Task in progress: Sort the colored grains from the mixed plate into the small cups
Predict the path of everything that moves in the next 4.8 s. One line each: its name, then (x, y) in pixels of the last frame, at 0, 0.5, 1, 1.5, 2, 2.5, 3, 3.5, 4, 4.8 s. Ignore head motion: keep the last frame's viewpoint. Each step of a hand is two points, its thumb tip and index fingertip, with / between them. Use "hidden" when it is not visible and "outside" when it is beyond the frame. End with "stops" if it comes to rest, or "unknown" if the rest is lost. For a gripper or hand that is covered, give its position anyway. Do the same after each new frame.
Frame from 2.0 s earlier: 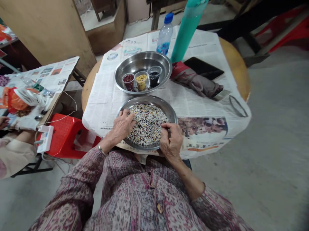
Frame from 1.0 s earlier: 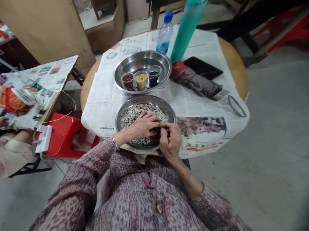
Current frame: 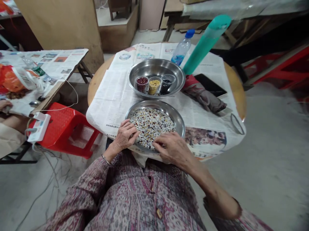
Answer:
right hand: (152, 142)/(154, 147) (141, 127)/(139, 120) (156, 130)/(154, 130) (143, 139)/(140, 137) (143, 130)/(140, 127) (163, 126)/(159, 124) (139, 129)/(135, 129) (150, 119)/(148, 121) (143, 81)/(142, 81) (143, 79)/(141, 81)

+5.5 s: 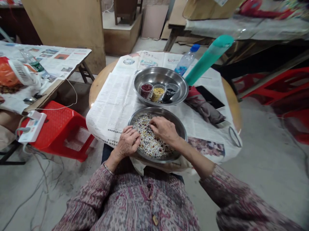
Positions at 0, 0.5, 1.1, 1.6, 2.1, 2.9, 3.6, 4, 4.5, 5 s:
mixed colored grains: (153, 136) (154, 132) (157, 135) (154, 135) (157, 131) (157, 130) (158, 132) (153, 137) (156, 132) (156, 136)
left hand: (140, 137)/(140, 141) (140, 137)/(140, 141) (141, 136)/(141, 134) (141, 136)/(141, 137) (140, 136)/(141, 137) (141, 137)/(141, 129) stops
right hand: (151, 125)/(149, 124) (150, 143)/(146, 145) (140, 132)/(136, 125) (163, 124)/(159, 120) (148, 150)/(143, 149) (144, 145)/(140, 142) (144, 145)/(137, 144) (149, 120)/(147, 116) (154, 154)/(150, 153) (146, 132)/(144, 125)

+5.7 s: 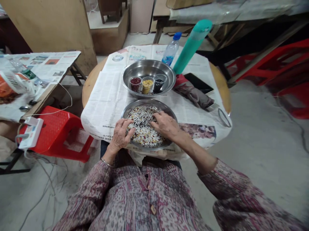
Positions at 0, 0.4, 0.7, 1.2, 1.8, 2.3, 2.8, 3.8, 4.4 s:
mixed colored grains: (146, 126) (146, 126) (148, 125) (148, 124) (151, 122) (147, 125) (148, 122) stops
left hand: (133, 128)/(134, 124) (134, 129)/(134, 124) (139, 138)/(140, 126) (157, 123)/(163, 121) (154, 135)/(154, 126) (156, 121)/(160, 121) (154, 138)/(159, 131) (149, 125)/(150, 127) (155, 130)/(154, 132)
right hand: (152, 121)/(151, 118) (155, 126)/(148, 125) (162, 128)/(159, 129) (167, 130)/(162, 130) (169, 128)/(163, 125) (171, 127)/(167, 118) stops

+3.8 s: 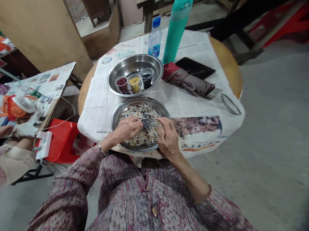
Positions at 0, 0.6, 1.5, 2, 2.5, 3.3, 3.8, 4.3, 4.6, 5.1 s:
left hand: (140, 126)/(142, 128) (146, 131)/(146, 133) (139, 131)/(139, 122) (152, 123)/(155, 120) (145, 144)/(148, 131) (142, 143)/(143, 129) (147, 123)/(145, 111) (154, 140)/(158, 136) (149, 121)/(153, 118) (125, 129)/(127, 131)

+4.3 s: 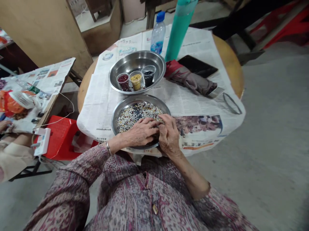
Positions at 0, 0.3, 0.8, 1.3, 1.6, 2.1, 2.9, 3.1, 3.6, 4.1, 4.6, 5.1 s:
mixed colored grains: (140, 120) (139, 124) (140, 124) (138, 124) (139, 124) (137, 126) (139, 126) (140, 126) (139, 125) (135, 125) (138, 125) (140, 127)
left hand: (154, 138)/(158, 133) (149, 119)/(153, 116) (125, 126)/(127, 128) (123, 132)/(127, 132) (122, 132)/(126, 133) (121, 133)/(124, 133) stops
right hand: (162, 126)/(157, 116) (161, 125)/(156, 116) (156, 126)/(153, 119) (148, 138)/(143, 142) (128, 128)/(125, 118) (143, 115)/(141, 113) (140, 123)/(137, 122) (131, 122)/(131, 115) (149, 116)/(146, 115) (142, 132)/(138, 136) (132, 129)/(124, 128) (136, 119)/(133, 121)

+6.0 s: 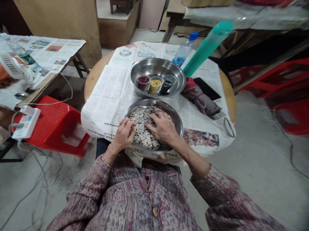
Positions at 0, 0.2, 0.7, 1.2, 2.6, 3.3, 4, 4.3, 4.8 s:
left hand: (133, 128)/(136, 128) (132, 128)/(136, 128) (133, 128)/(136, 129) (134, 129)/(140, 125) (142, 116)/(146, 112) (144, 139)/(155, 142) (148, 128)/(153, 126) (156, 141)/(162, 142) (149, 118)/(153, 119)
right hand: (148, 123)/(148, 117) (147, 128)/(142, 129) (160, 121)/(156, 118) (161, 126)/(157, 122) (153, 115)/(148, 111) (163, 135)/(155, 132) (168, 131)/(163, 124) (168, 133)/(163, 129) (169, 133)/(164, 130)

